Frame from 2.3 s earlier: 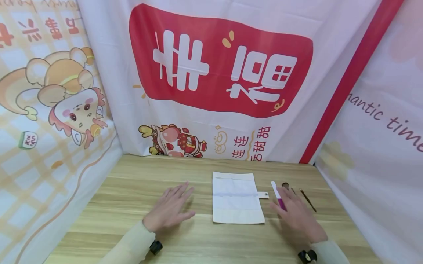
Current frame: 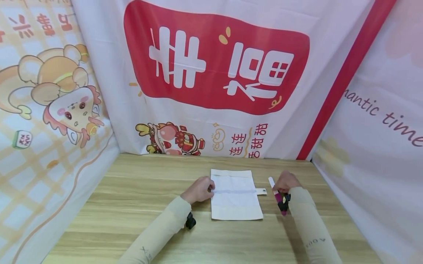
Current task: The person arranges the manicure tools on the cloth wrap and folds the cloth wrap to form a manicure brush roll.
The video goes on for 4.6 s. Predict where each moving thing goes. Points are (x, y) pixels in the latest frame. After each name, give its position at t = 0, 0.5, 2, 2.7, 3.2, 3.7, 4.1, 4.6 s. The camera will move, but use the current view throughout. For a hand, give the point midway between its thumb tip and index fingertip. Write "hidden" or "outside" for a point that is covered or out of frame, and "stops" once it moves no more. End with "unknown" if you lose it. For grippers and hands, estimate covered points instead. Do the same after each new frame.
pink and white nail file: (277, 194) (275, 191) (220, 168) (218, 181) (218, 187) (218, 190) stops
right hand: (273, 191) (271, 184) (219, 161) (216, 174) (217, 180) (219, 180) (217, 172) (215, 176)

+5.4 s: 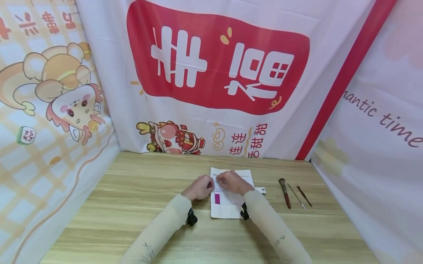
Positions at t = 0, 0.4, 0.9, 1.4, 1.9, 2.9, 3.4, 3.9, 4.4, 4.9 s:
large fluffy brush: (285, 193) (285, 193) (285, 193) (285, 193) (284, 192) (257, 178) (233, 172) (226, 169) (226, 177) (226, 183)
left hand: (210, 189) (212, 188) (218, 188) stops
right hand: (215, 181) (234, 177) (271, 179) (282, 189) (281, 192) (255, 178) (231, 172) (223, 168) (223, 176) (224, 182)

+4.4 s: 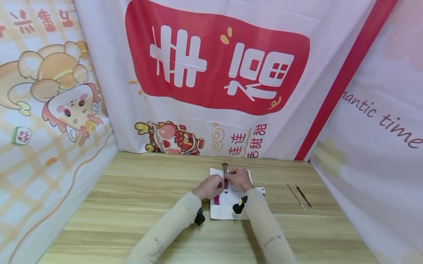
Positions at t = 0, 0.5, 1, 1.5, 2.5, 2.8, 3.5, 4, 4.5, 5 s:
large fluffy brush: (225, 178) (226, 184) (225, 185) (226, 185) (227, 192) (227, 193) (228, 200) stops
left hand: (220, 189) (220, 189) (220, 189) (220, 189) (221, 188) (220, 189) (223, 189) (227, 189) stops
right hand: (222, 176) (223, 183) (222, 176) (222, 175) (223, 181) (224, 184) (248, 180) (283, 186) (289, 191) (290, 193)

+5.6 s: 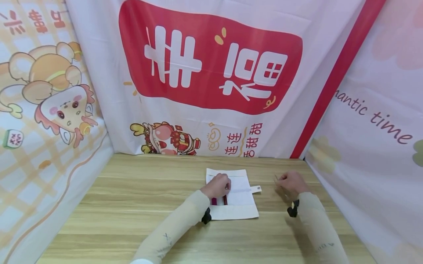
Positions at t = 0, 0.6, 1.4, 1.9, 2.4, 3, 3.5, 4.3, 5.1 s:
silver cuticle pusher: (282, 186) (250, 180) (229, 175) (229, 181) (229, 187) (230, 191) (230, 195) (231, 200) (231, 200)
right hand: (275, 184) (246, 175) (227, 172) (227, 177) (227, 183) (227, 182) (227, 184) (260, 175) (293, 187)

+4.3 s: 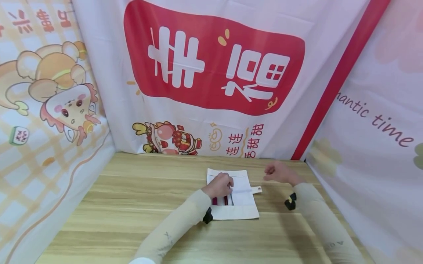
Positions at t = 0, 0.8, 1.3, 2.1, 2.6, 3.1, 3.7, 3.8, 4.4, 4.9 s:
thin dark red brush: (300, 195) (300, 195) (300, 195) (279, 184) (251, 176) (238, 176) (236, 180) (236, 182) (237, 186) (238, 187)
right hand: (261, 176) (294, 188) (295, 191) (273, 181) (245, 172) (233, 173) (233, 178) (234, 179) (235, 182) (233, 178)

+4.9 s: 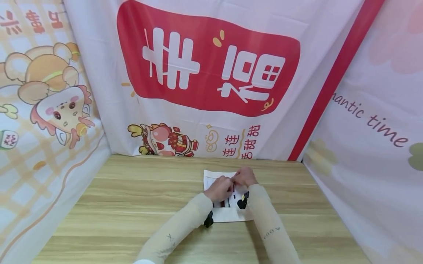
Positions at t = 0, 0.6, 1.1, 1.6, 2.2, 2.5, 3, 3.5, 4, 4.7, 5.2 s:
white cloth wrap: (231, 198) (231, 197) (231, 198) (229, 197) (229, 197) (228, 197) (226, 197) (222, 196) stops
thin dark red brush: (234, 189) (234, 193) (234, 198) (233, 191) stops
left hand: (228, 192) (228, 192) (229, 191) (215, 178) (208, 182) unknown
right hand: (230, 180) (230, 183) (232, 186) (240, 186) (237, 219) (236, 226) (240, 221) (242, 204) (236, 189) (245, 206) (248, 212)

